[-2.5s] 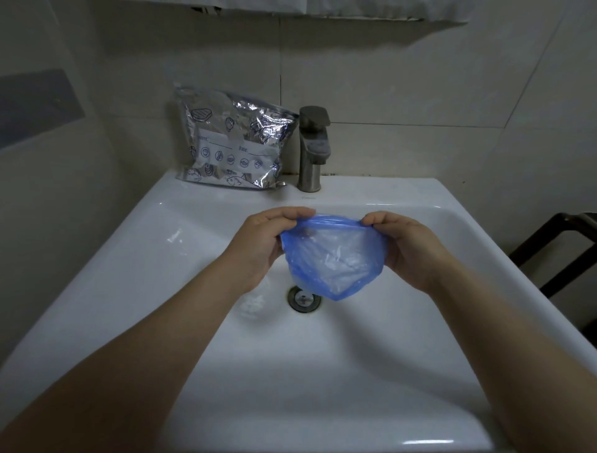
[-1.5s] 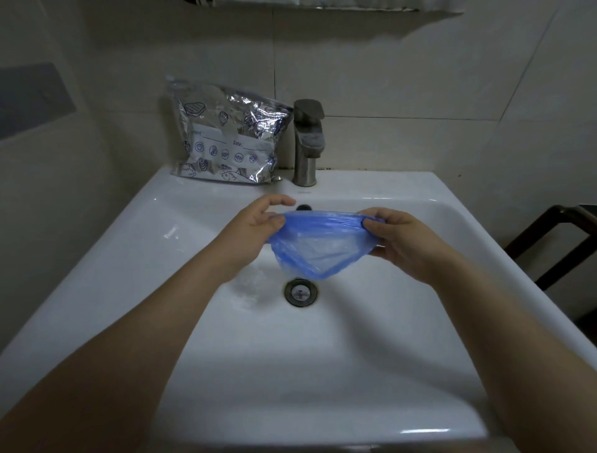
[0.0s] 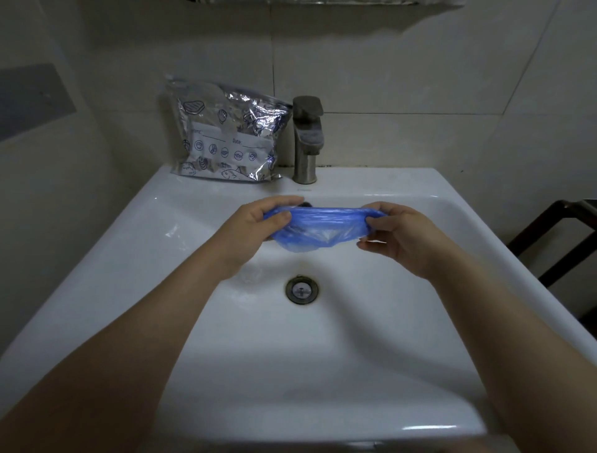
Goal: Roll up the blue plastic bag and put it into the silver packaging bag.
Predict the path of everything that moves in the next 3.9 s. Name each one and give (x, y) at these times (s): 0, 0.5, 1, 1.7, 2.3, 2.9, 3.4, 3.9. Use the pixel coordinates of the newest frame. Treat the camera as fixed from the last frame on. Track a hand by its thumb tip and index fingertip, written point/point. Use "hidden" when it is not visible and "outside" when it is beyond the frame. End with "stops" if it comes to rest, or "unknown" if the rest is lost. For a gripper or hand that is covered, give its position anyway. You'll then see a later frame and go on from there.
left hand: (289, 214)/(304, 200) (306, 232)/(307, 219) (289, 229)/(295, 221) (291, 215)/(306, 206) (292, 217)/(319, 211) (310, 227)/(304, 215) (305, 237)/(303, 243) (287, 201)/(290, 207)
right hand: (366, 224)/(356, 214) (346, 217)/(344, 230) (359, 219)/(351, 212) (360, 228)/(348, 223) (345, 205)/(351, 229) (338, 231)/(351, 224) (346, 227)/(355, 244) (340, 232)/(337, 245)

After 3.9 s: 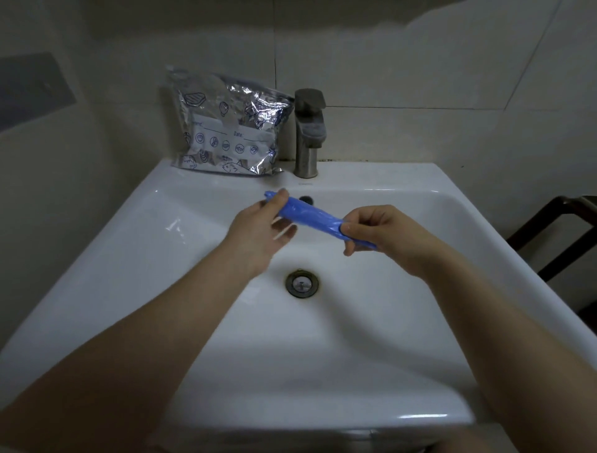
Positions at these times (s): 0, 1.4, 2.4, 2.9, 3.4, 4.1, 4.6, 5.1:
blue plastic bag: (315, 218) (306, 219) (310, 223) (319, 226) (313, 213) (328, 217) (326, 241) (311, 231)
left hand: (289, 194)/(292, 200) (303, 221)/(318, 214) (312, 212)/(321, 214) (321, 214)/(334, 217) (306, 209)/(320, 199) (325, 215)/(333, 224) (325, 234)/(331, 235) (301, 230)/(321, 221)
right hand: (342, 226)/(339, 238) (319, 240)/(315, 244) (320, 226)/(316, 225) (324, 224)/(329, 224) (316, 216)/(317, 210) (325, 225)/(334, 226) (330, 223)/(324, 230) (302, 236)/(309, 221)

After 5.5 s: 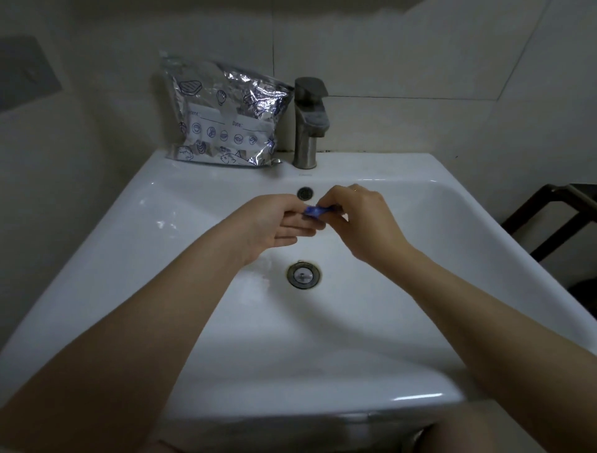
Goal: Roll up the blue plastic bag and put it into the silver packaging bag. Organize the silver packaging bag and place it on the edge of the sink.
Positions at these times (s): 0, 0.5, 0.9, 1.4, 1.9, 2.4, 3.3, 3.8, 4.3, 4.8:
blue plastic bag: (317, 212) (308, 110) (287, 75) (261, 85) hidden hidden hidden hidden hidden hidden
silver packaging bag: (225, 114) (225, 114) (232, 121) (253, 161) (301, 214) (346, 246) (336, 231) (333, 230) (321, 263) (308, 250)
left hand: (307, 207)/(323, 216) (232, 99)/(245, 88) (244, 85)/(241, 78) (267, 109)/(265, 118) (324, 165)/(318, 168) (343, 210)/(333, 212) (251, 173)/(304, 191) (287, 205)/(291, 219) (305, 205)/(310, 206) (268, 181)/(278, 186)
right hand: (320, 207)/(318, 204) (310, 117)/(310, 106) (290, 77)/(286, 66) (264, 91)/(266, 80) (321, 173)/(331, 193) (363, 195)/(356, 189) (401, 184)/(398, 176) (408, 189)/(411, 174) (304, 190)/(297, 191) (309, 199)/(315, 203)

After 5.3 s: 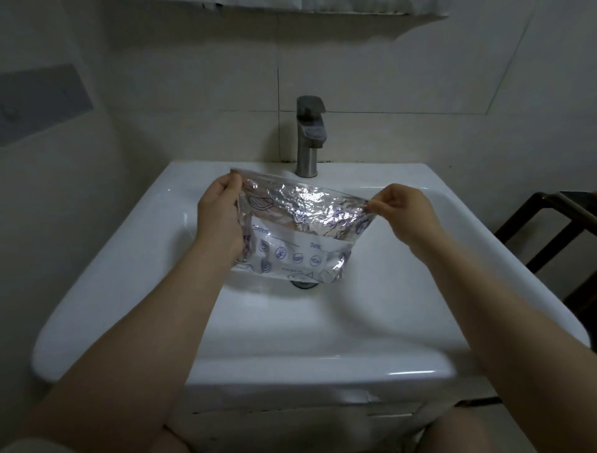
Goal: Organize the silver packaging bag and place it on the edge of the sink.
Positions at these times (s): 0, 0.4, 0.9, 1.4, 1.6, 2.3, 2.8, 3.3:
silver packaging bag: (297, 229) (288, 208) (316, 210) (328, 227) (302, 213) (268, 159) (243, 148) (230, 129)
left hand: (237, 177)/(244, 180) (214, 167)/(225, 174) (271, 216)/(270, 220) (284, 208)/(272, 211) (250, 185)/(254, 200) (190, 169)/(241, 170) (270, 209)/(269, 208) (195, 154)/(171, 153)
right hand: (368, 202)/(371, 205) (339, 192)/(335, 202) (363, 202)/(366, 204) (337, 134)/(330, 141) (349, 137)/(346, 133) (345, 153)/(342, 161) (313, 111)/(313, 114) (278, 76)/(274, 79)

